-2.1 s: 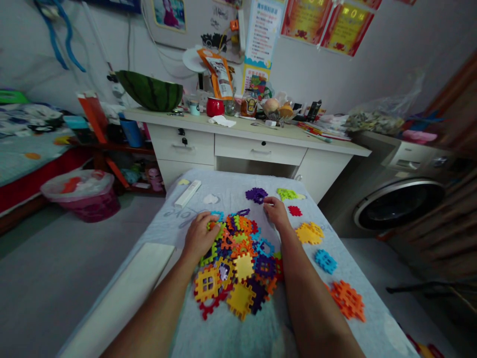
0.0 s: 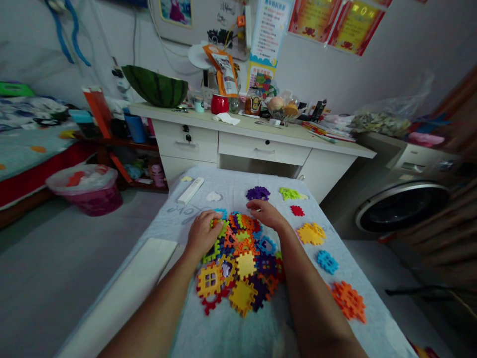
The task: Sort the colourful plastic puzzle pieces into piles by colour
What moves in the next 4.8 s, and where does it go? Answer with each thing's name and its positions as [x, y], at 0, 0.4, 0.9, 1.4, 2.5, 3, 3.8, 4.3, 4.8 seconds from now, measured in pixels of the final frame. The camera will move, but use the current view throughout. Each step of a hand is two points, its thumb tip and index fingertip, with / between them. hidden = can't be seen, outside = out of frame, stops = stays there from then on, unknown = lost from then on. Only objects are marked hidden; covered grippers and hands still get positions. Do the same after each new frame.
orange puzzle piece: [248, 223] [252, 222] [255, 220] [302, 236] [337, 296] hidden hidden hidden hidden
right hand: [253, 215]/[247, 209] [254, 222]/[249, 218] [260, 216]/[260, 213] [306, 231]/[304, 230] [326, 267]/[328, 251] [316, 249]/[319, 234] [305, 238]/[308, 222] [297, 219]/[296, 217] [304, 223]/[304, 213]

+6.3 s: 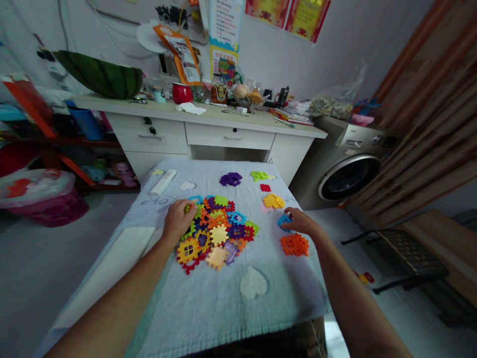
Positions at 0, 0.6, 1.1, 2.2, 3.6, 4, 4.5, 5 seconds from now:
lime green puzzle piece: [221, 201] [221, 201] [221, 201] [221, 201] [221, 201] [221, 200] [235, 184] [254, 173]
left hand: [195, 207]/[195, 207] [194, 208]/[194, 207] [195, 208]/[195, 204] [206, 236]/[197, 213] [196, 221]/[194, 214] stops
right hand: [283, 227]/[284, 215] [281, 226]/[283, 212] [288, 237]/[289, 221] [244, 241]/[241, 227] unknown

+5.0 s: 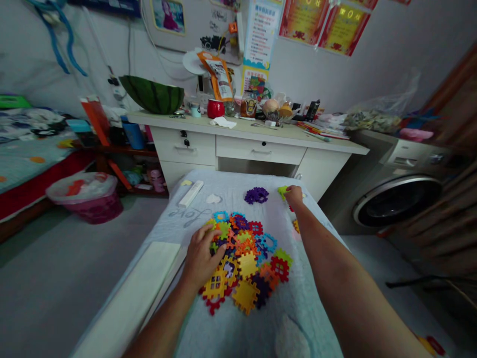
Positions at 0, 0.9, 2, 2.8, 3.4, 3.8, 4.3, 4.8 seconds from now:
red puzzle piece: [256, 228] [258, 227] [299, 205] stops
pile of yellow puzzle pieces: [297, 226] [297, 226] [297, 226] [297, 226] [305, 227] [303, 226] [304, 228] [310, 230]
right hand: [287, 195]/[285, 192] [264, 232]/[261, 225] [304, 208]/[300, 206] unknown

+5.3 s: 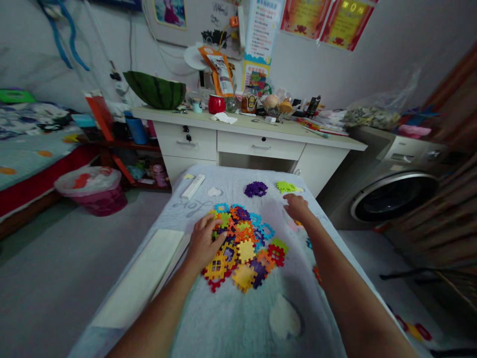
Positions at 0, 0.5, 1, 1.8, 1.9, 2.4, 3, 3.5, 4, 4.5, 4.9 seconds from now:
blue frame puzzle piece: [256, 219] [257, 217] [304, 220] [312, 245] [312, 245] [312, 245] [312, 245] hidden hidden hidden hidden
blue frame puzzle piece: [266, 231] [266, 231] [266, 231] [266, 231] [266, 231] [304, 226] [325, 242] [327, 245] hidden hidden hidden
red window puzzle piece: [276, 255] [276, 255] [276, 255] [276, 255] [276, 255] [276, 255] [276, 255] [276, 255] [275, 241] [270, 240] [271, 238]
right hand: [286, 207]/[282, 201] [260, 220]/[260, 215] [310, 220]/[311, 219] [307, 235]/[306, 228] [296, 237]/[293, 227] [303, 234]/[301, 221] [327, 241]/[329, 239] [283, 259]/[278, 237] [274, 250]/[272, 235] stops

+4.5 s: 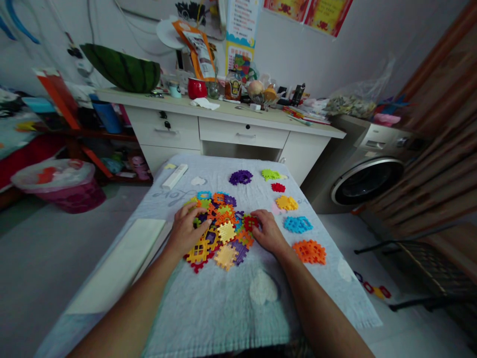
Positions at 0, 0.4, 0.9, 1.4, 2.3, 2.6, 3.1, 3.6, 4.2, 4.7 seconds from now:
red window puzzle piece: [251, 223] [252, 221] [262, 199] [273, 187] stops
lime green puzzle piece: hidden hidden [249, 219] [249, 219] [249, 217] [253, 209] [253, 206] [271, 178] [272, 174] [263, 172]
right hand: [254, 229]/[249, 217] [255, 229]/[251, 217] [265, 205]/[259, 198] [275, 189]/[273, 186] [252, 227]/[245, 211] [257, 212]/[253, 213] [254, 214]/[255, 203] [273, 184]/[273, 179] [277, 174]/[276, 175] [265, 177]/[263, 174]

